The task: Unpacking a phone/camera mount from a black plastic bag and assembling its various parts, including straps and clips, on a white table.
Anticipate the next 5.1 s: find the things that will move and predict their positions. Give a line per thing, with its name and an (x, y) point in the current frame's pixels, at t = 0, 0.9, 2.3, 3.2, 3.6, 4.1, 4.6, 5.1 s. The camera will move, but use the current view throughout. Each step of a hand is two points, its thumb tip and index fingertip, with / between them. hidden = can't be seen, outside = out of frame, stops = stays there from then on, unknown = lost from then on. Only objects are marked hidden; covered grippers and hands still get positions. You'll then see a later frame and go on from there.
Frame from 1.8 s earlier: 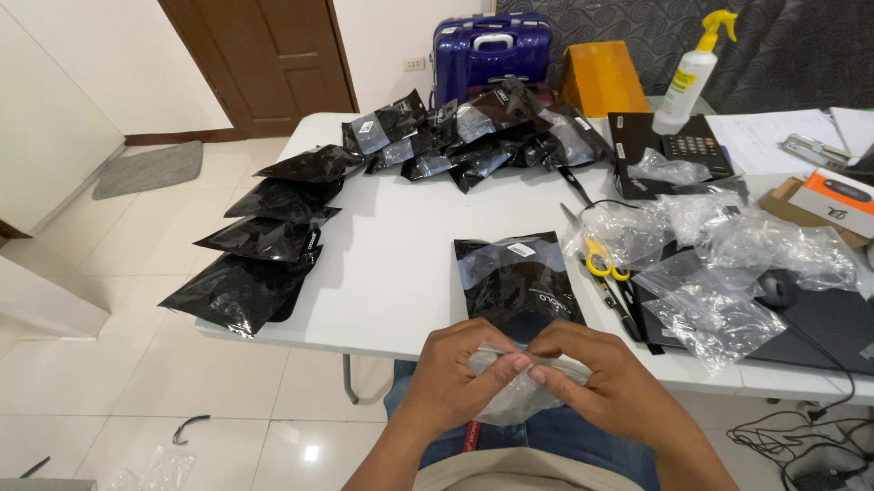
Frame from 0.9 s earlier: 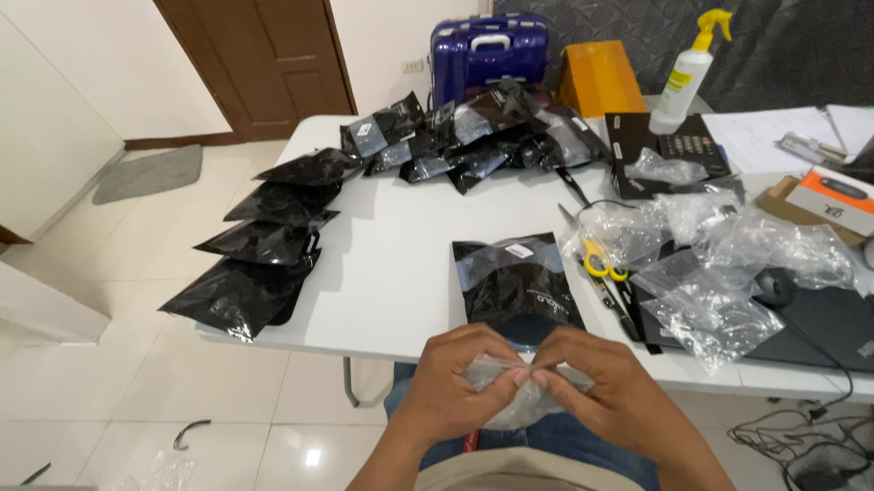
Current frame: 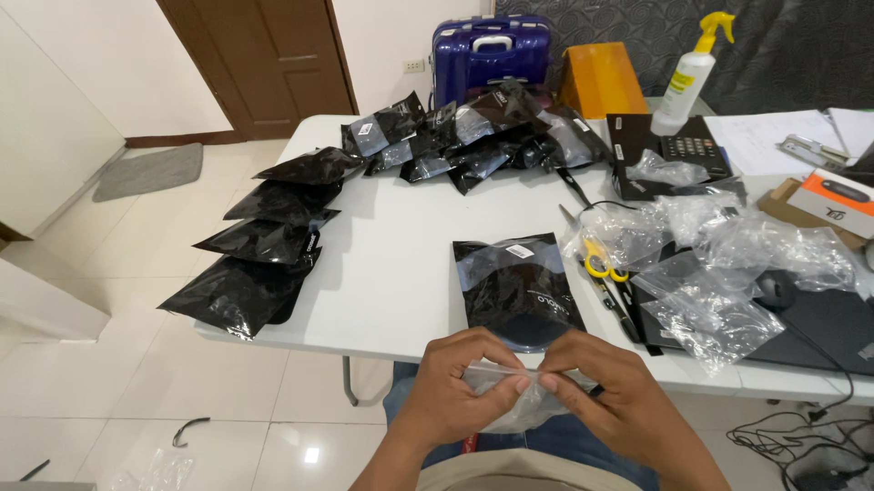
clear zip bag: (519, 397) (528, 408) (557, 410) (789, 153) (736, 231) stops
left hand: (527, 376)/(520, 371) (528, 374)/(524, 371) (543, 368)/(537, 369) (458, 298)/(452, 292) (521, 289)/(529, 285) (510, 324)/(539, 292) (513, 332)/(522, 312) (485, 367)/(496, 350)
right hand: (542, 379)/(540, 382) (546, 384)/(545, 391) (570, 394)/(560, 348) outside/(836, 215) (675, 265)/(684, 260) (543, 327)/(539, 325) (539, 336)/(537, 332) (533, 348)/(530, 334)

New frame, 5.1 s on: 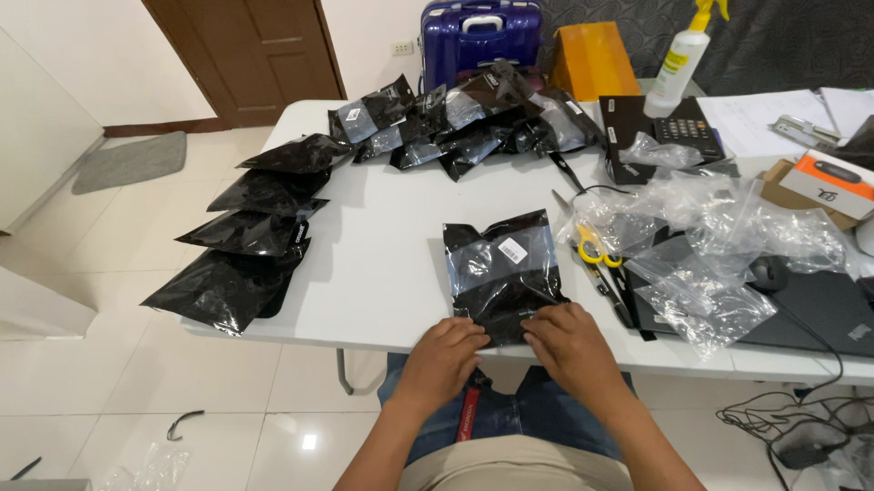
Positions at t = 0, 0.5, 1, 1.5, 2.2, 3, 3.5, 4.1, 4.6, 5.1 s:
black Camolo pouch: (504, 273) (507, 275) (512, 291) (543, 346) (551, 407) (544, 411) (549, 393) (566, 403) (550, 381) (482, 334)
left hand: (478, 356)/(489, 339) (495, 311)/(500, 314) (518, 315)/(512, 309) (545, 338)/(536, 331) (555, 370)/(550, 365) (524, 395)/(522, 389) (517, 369)/(492, 381) (555, 392)/(549, 374) (500, 321)/(537, 324) (436, 272)/(447, 258)
right hand: (526, 337)/(523, 322) (515, 326)/(514, 303) (537, 313)/(534, 298) (564, 333)/(564, 327) (570, 364)/(569, 360) (586, 386)/(574, 385) (583, 364)/(588, 370) (582, 386)/(594, 393) (576, 372)/(593, 368) (527, 342)/(519, 310)

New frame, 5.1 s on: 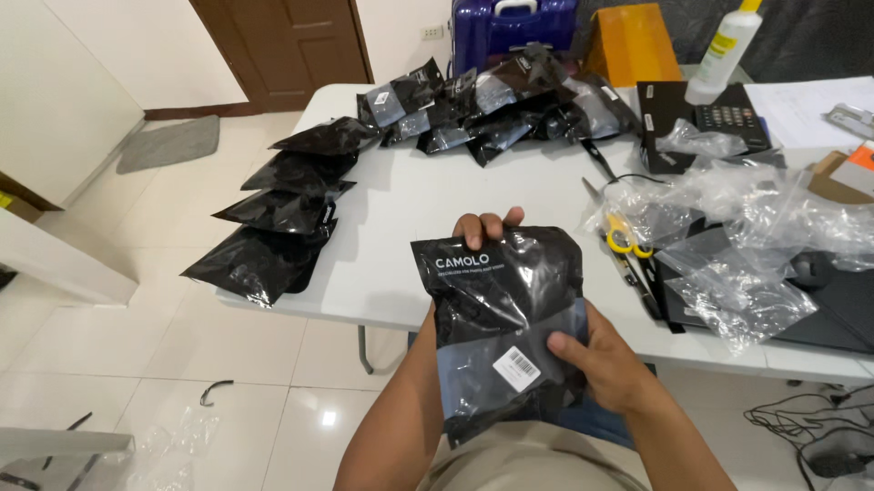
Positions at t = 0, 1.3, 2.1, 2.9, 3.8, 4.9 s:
black Camolo pouch: (505, 327) (538, 310) (393, 64) (327, 123) (331, 115) (331, 115)
black Camolo pouch: (402, 94) (402, 94) (402, 94) (402, 94) (408, 97) (524, 195)
left hand: (462, 264)/(473, 251) (515, 291)/(505, 289) (359, 91)/(367, 70) (295, 137)/(326, 128) (406, 136)/(405, 117) (545, 219)/(538, 200)
right hand: (551, 337)/(543, 306) (560, 297)/(557, 291) (531, 224)/(528, 229) (522, 228)/(515, 231) (527, 225)/(518, 229) (566, 212)/(553, 203)

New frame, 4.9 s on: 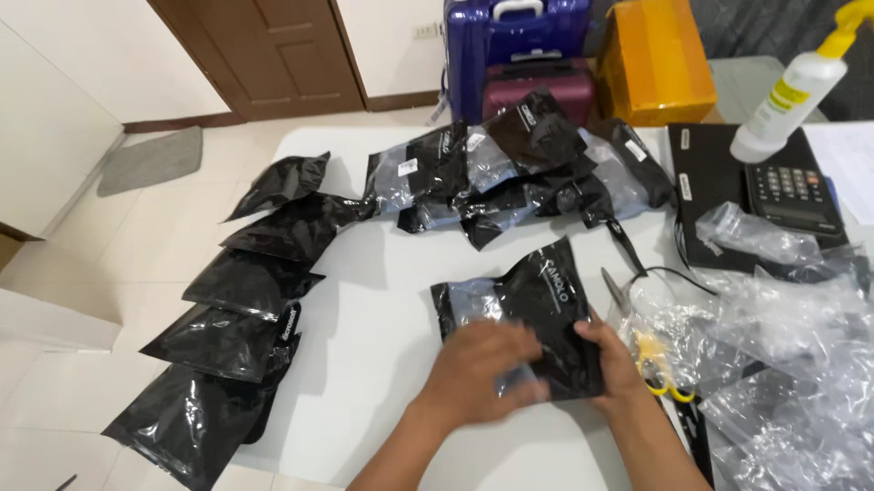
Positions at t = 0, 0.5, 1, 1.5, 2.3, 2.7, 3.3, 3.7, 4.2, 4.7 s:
black Camolo pouch: (519, 327) (513, 360) (517, 362) (508, 314) (503, 330) (516, 309) (527, 319) (554, 296) (534, 304) (479, 276)
left hand: (546, 388)/(538, 352) (515, 300)/(509, 300) (509, 290)/(513, 276) (557, 316)/(545, 292) (550, 351)/(545, 350) (550, 347)/(538, 345) (529, 329)/(527, 325) (506, 311)/(502, 312) (527, 296)/(490, 250) (457, 267)/(443, 225)
right hand: (575, 327)/(558, 304) (568, 327)/(559, 315) (564, 326)/(583, 347) (575, 304)/(570, 308) (568, 341)/(567, 348) (569, 345)/(584, 353) (579, 358)/(586, 323) (551, 308)/(552, 291) (515, 327)/(521, 302) (507, 373)/(506, 361)

